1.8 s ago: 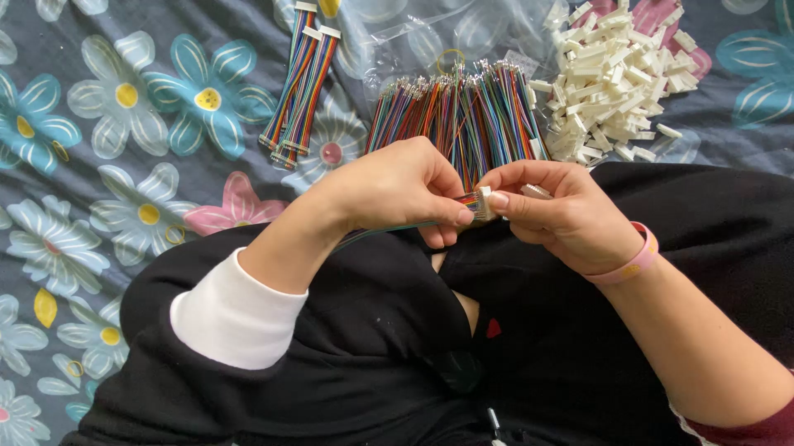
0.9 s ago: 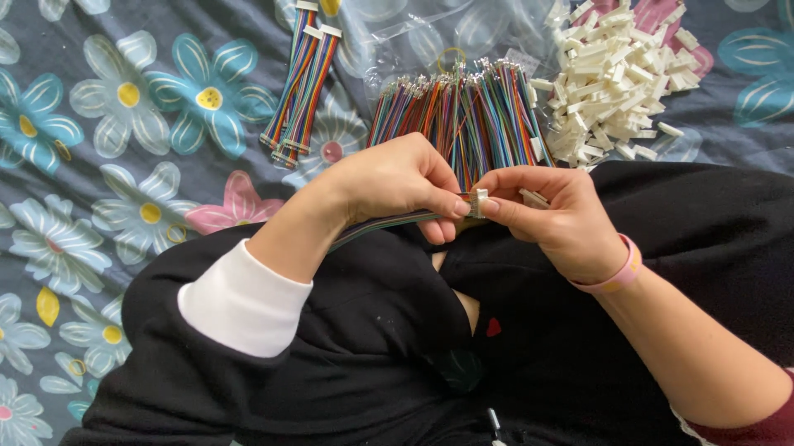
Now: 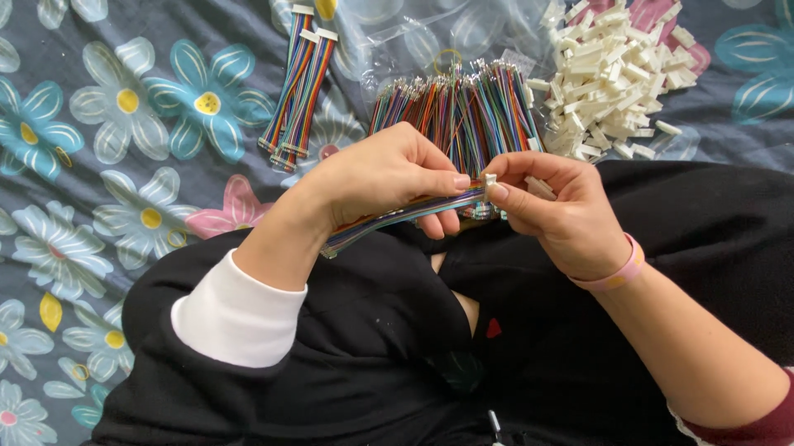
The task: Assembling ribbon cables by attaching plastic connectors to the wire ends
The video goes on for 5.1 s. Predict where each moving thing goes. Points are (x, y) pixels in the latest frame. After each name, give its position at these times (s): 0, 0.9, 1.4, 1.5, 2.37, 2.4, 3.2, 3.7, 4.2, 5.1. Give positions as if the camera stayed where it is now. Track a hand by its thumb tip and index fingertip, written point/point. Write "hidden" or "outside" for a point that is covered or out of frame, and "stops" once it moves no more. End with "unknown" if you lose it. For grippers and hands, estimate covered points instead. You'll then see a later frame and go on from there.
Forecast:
rainbow ribbon cable: (407, 213) (412, 219) (406, 212) (405, 215) (408, 202) (408, 201) (404, 189) (397, 173) (262, 56) (262, 56)
white plastic connector: (490, 185) (481, 193) (480, 192) (476, 198) (487, 174) (487, 173) (489, 163) (474, 163) outside outside
small bunch of white plastic connectors: (540, 187) (532, 192) (531, 192) (528, 195) (534, 182) (534, 181) (534, 172) (527, 171) (568, 169) (535, 209)
left hand: (470, 184)/(464, 213) (467, 193)/(453, 225) (464, 199)/(455, 227) (464, 205)/(447, 234) (475, 184)/(471, 197) (476, 182)/(471, 195) (476, 171)/(463, 187) (455, 164)/(449, 177) (445, 159)/(441, 149) (502, 200)/(513, 181)
right hand: (491, 191)/(486, 179) (483, 196)/(480, 190) (481, 198)/(480, 190) (476, 202)/(475, 197) (482, 179)/(483, 171) (484, 177)/(484, 170) (491, 167)/(490, 158) (490, 160)/(485, 154) (569, 103)/(553, 110) (520, 179)/(511, 213)

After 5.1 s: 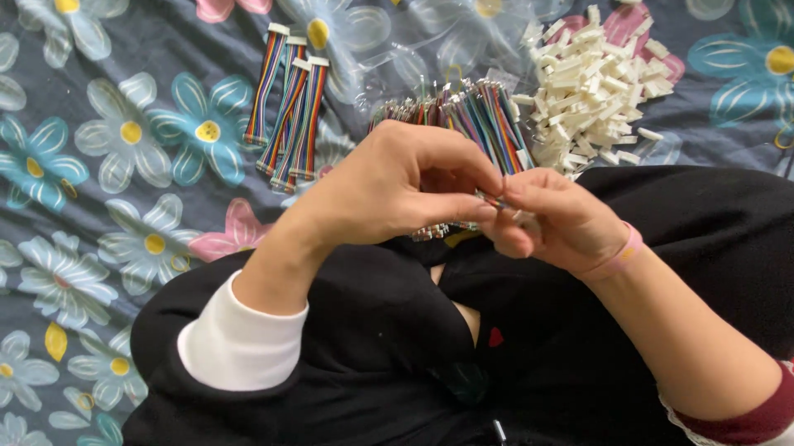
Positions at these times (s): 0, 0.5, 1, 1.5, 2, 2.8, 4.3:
rainbow ribbon cable: (478, 186) (453, 170) (413, 186) (458, 109) (431, 118) (447, 121) (445, 256)
small bunch of white plastic connectors: (525, 219) (523, 224) (522, 228) (520, 232) (507, 240) hidden hidden
left hand: (491, 213)/(500, 195) (437, 192)/(438, 193) (447, 247)/(496, 230) (476, 191)/(474, 191) (457, 194)/(458, 199) (482, 186)/(505, 163) (505, 205)/(494, 235)
right hand: (508, 192)/(503, 224) (463, 203)/(471, 234) (489, 244)/(498, 257) (487, 205)/(472, 219) (470, 211)/(441, 226) (483, 209)/(475, 232) (498, 178)/(483, 185)

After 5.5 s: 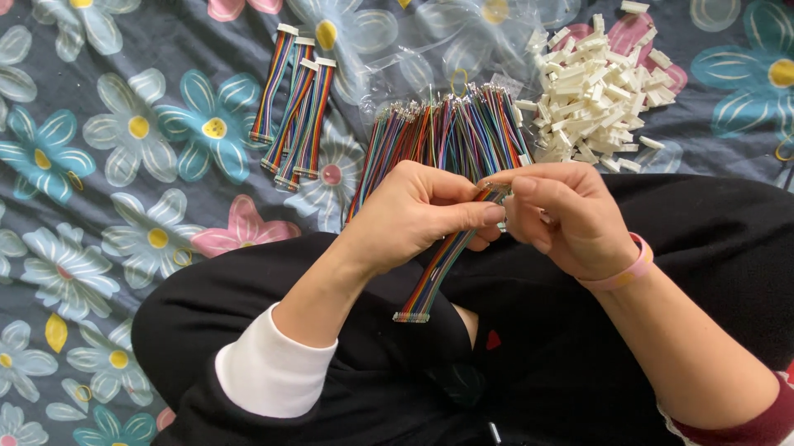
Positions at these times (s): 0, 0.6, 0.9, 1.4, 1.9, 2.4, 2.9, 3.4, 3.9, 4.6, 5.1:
rainbow ribbon cable: (444, 254) (450, 259) (447, 258) (422, 250) (408, 212) (418, 189) (411, 193) (415, 202) (424, 214) (395, 221) (397, 222)
white plastic connector: hidden hidden hidden hidden hidden hidden (493, 173) (492, 179) (490, 183) (488, 187) (486, 191)
small bunch of white plastic connectors: hidden hidden hidden hidden hidden (513, 172) (500, 188) (510, 192) hidden hidden hidden
left hand: (502, 215)/(495, 230) (507, 209)/(505, 233) (507, 210)/(503, 230) (486, 201)/(482, 224) (469, 162)/(463, 189) (473, 153)/(477, 165) (471, 160)/(477, 174) (475, 185)/(474, 206) (487, 202)/(491, 215) (465, 211)/(454, 228) (466, 208)/(456, 225)
right hand: (519, 182)/(485, 187) (495, 183)/(481, 189) (502, 187)/(484, 191) (475, 174)/(474, 174) (471, 133)/(454, 133) (510, 139)/(482, 119) (500, 164)/(477, 137) (497, 170)/(476, 164) (492, 178)/(477, 176) (496, 190)/(484, 189) (493, 192)/(480, 187)

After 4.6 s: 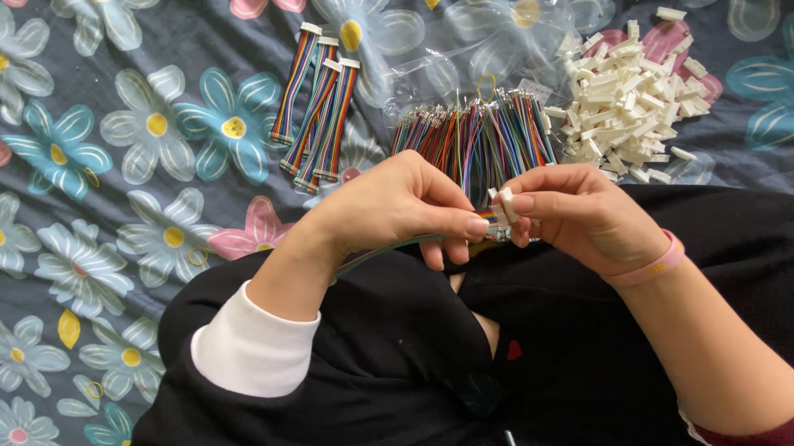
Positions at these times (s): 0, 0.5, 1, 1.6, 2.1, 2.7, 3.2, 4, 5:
rainbow ribbon cable: (412, 238) (415, 238) (414, 238) (416, 240) (416, 238) (416, 237) (408, 243) (401, 222) (328, 113)
white plastic connector: (506, 203) (507, 207) (500, 213) (496, 218) (493, 217) (494, 214) (490, 223) (487, 204) (401, 103)
left hand: (485, 230)/(473, 246) (487, 229)/(475, 244) (483, 230)/(468, 246) (481, 234)/(469, 247) (478, 230)/(465, 245) (481, 228)/(470, 243) (475, 233)/(464, 250) (469, 214)/(451, 242) (390, 121)/(368, 64)
right hand: (515, 207)/(502, 205) (512, 209)/(498, 202) (506, 213)/(493, 207) (501, 216)/(491, 213) (499, 220)/(488, 212) (497, 219)/(490, 211) (494, 226)/(486, 217) (486, 213)/(486, 203) (531, 150)/(524, 152)

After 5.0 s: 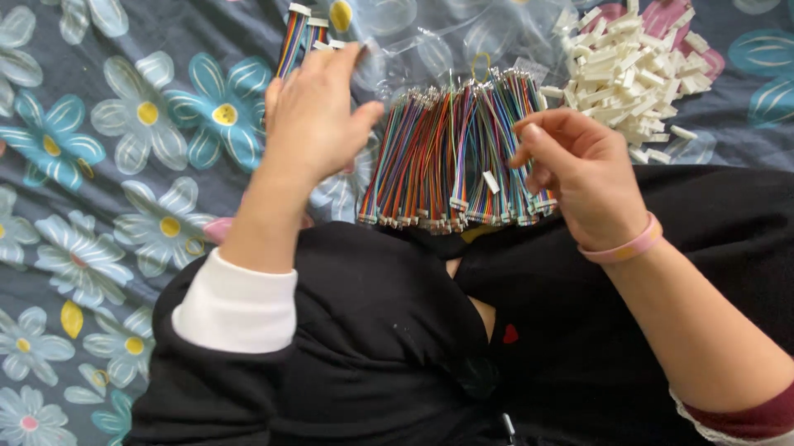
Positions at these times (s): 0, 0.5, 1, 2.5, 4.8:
rainbow ribbon cable: (460, 149) (477, 142) (514, 173) (442, 89) (428, 169)
white plastic connector: (390, 90) (342, 40) stops
left hand: (382, 105)/(358, 47) (491, 171)/(467, 209) (509, 155)/(538, 163) (492, 114)/(498, 113) (445, 110)/(462, 111)
right hand: (525, 132)/(518, 134) (491, 181)/(491, 206) (522, 232)/(526, 278) (489, 178)/(490, 188) unknown

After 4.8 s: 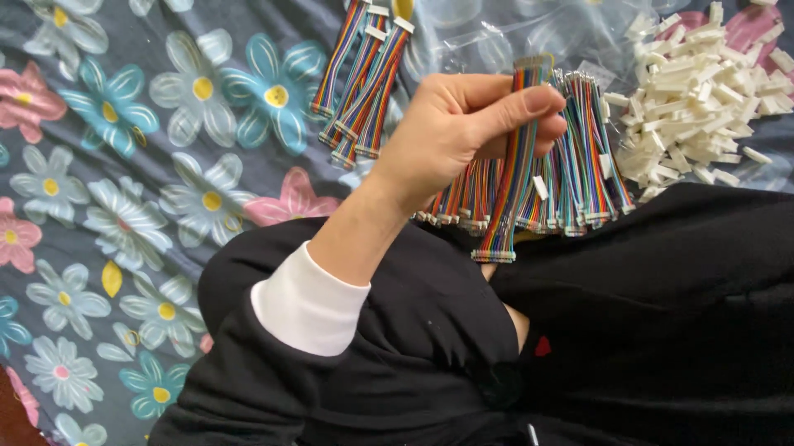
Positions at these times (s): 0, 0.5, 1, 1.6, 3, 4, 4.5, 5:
rainbow ribbon cable: (516, 161) (507, 176) (522, 216) (529, 218) (526, 224) (514, 177) (512, 191) (504, 190)
left hand: (543, 100)/(557, 104) (551, 120)/(556, 134) (586, 180)/(580, 197) (600, 180)/(583, 207) (592, 188)/(584, 208) (586, 151)/(589, 163) (593, 182)/(592, 201) (589, 178)/(598, 184)

